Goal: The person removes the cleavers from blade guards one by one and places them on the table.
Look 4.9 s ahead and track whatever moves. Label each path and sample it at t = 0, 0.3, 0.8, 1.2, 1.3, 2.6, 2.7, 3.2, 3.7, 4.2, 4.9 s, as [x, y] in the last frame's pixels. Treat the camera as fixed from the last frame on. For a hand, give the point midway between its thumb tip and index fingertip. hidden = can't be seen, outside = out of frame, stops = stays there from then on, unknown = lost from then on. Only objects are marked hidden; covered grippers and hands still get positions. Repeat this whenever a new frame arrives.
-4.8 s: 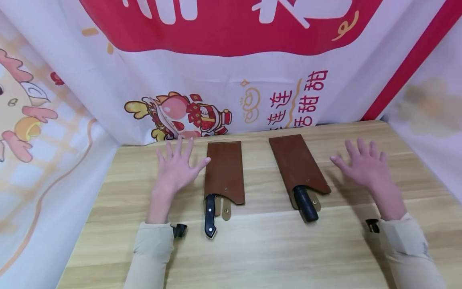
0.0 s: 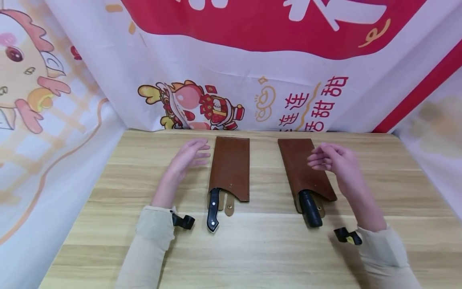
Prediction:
left hand: [203, 141] [204, 143] [205, 145] [206, 147] [206, 147] [206, 148] [206, 149] [207, 150] [207, 150] [207, 151] [213, 158]
right hand: [312, 146] [300, 147] [274, 151] [259, 158] [254, 161] [228, 188] [226, 190] [224, 191] [222, 194] stops

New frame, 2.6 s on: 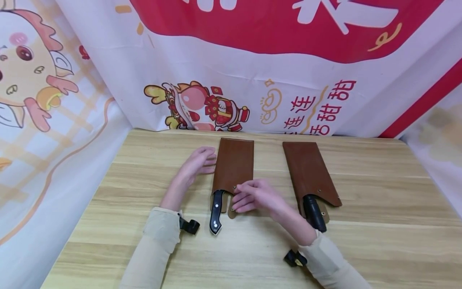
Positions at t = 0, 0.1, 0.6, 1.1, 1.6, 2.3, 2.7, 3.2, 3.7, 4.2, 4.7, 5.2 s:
cleaver with riveted black handle: [216, 211] [216, 211] [216, 211] [216, 211] [216, 211] [216, 211] [219, 211] [226, 209] [238, 192] [255, 171] [263, 155] [271, 151]
brown leather blade guard: [235, 169] [235, 169] [235, 169] [235, 169] [235, 169] [235, 167] [235, 166] [235, 162] [230, 152] [224, 142] [220, 134] [222, 138]
left hand: [211, 150] [211, 150] [211, 151] [212, 151] [211, 152] [217, 159] [218, 163] [218, 159] [213, 151] [211, 147] [210, 144] [217, 151]
right hand: [232, 190] [230, 192] [228, 193] [226, 196] [224, 198] [224, 199] [221, 202] [223, 202] [233, 189] [256, 168] [275, 154] [281, 150]

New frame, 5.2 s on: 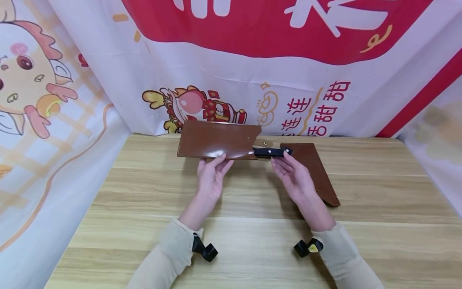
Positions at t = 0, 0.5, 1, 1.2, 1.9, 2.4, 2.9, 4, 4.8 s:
cleaver with riveted black handle: [269, 153] [274, 153] [276, 153] [275, 153] [272, 149] [269, 145] [267, 141] [276, 134] [273, 128]
brown leather blade guard: [219, 140] [223, 143] [225, 143] [224, 143] [215, 138] [205, 135] [196, 133] [182, 132] [192, 135]
left hand: [215, 153] [221, 158] [222, 159] [220, 158] [211, 151] [202, 147] [193, 144] [179, 141] [175, 138]
right hand: [278, 152] [285, 151] [289, 148] [290, 148] [298, 145] [303, 144] [309, 143] [326, 140] [320, 144]

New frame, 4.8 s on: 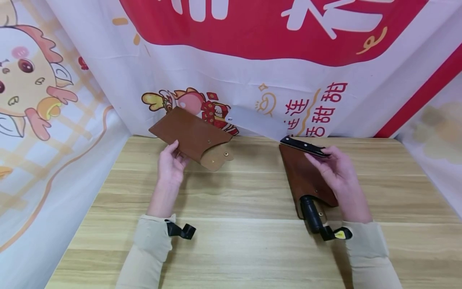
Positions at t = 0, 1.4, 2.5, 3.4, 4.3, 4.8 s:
cleaver with riveted black handle: [271, 129] [278, 142] [267, 151] [260, 158] [255, 164] [255, 166]
brown leather blade guard: [191, 136] [212, 147] [215, 154] [216, 160] stops
left hand: [174, 140] [194, 142] [199, 145] [201, 150] [202, 153] [202, 154]
right hand: [317, 145] [277, 172] [262, 179] [255, 184] [249, 191] [248, 191]

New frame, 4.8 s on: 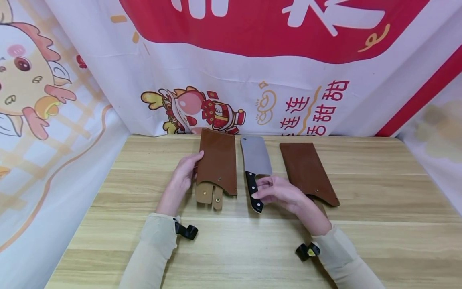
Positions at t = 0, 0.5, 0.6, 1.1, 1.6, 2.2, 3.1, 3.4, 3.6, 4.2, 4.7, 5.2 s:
cleaver with riveted black handle: [256, 165] [254, 166] [254, 166] [255, 168] [256, 170] [255, 172] [273, 177] stops
brown leather blade guard: [217, 164] [217, 164] [217, 164] [217, 166] [216, 167] [215, 168] [225, 174] stops
left hand: [202, 153] [203, 154] [203, 155] [203, 157] [197, 159] [195, 162] [221, 148] [238, 149] [251, 151] [278, 160] [283, 165] [288, 171]
right hand: [248, 191] [249, 190] [250, 190] [249, 191] [249, 193] [248, 195] [297, 173] [314, 175] [322, 176] [324, 181] [319, 185] [315, 189]

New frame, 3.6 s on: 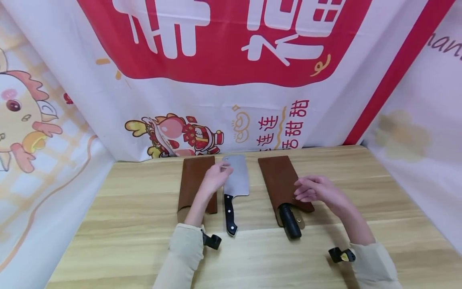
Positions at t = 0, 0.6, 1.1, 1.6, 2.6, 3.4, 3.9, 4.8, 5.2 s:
left hand: [229, 165] [254, 172] [260, 176] [265, 182] [267, 185] stops
right hand: [292, 183] [295, 188] [291, 191] [288, 195] [286, 202] [286, 208] [285, 210] [285, 215] [284, 214]

